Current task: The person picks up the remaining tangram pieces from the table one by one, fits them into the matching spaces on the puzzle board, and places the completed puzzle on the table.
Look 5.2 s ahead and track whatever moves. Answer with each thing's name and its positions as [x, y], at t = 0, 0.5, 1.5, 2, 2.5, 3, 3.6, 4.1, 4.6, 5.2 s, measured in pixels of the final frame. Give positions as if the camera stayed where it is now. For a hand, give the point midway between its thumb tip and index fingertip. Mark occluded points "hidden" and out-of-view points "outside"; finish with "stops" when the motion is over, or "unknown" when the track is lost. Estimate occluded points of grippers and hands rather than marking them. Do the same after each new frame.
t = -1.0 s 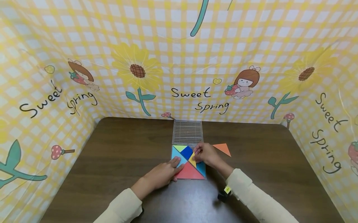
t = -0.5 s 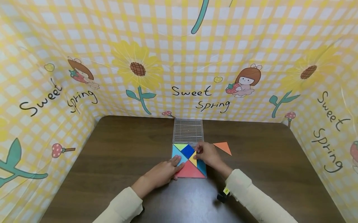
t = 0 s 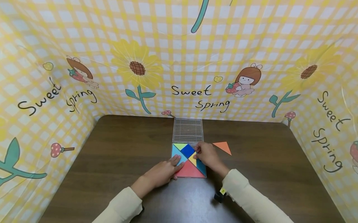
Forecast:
orange triangle tangram piece: [223, 147] [223, 147] [222, 147] [223, 145] [226, 144] [228, 140] [222, 135] [217, 134] [207, 140] [200, 145]
right hand: [188, 153] [188, 153] [213, 142] [217, 145] [221, 141] [220, 136] [217, 133] [212, 132] [201, 136] [193, 141]

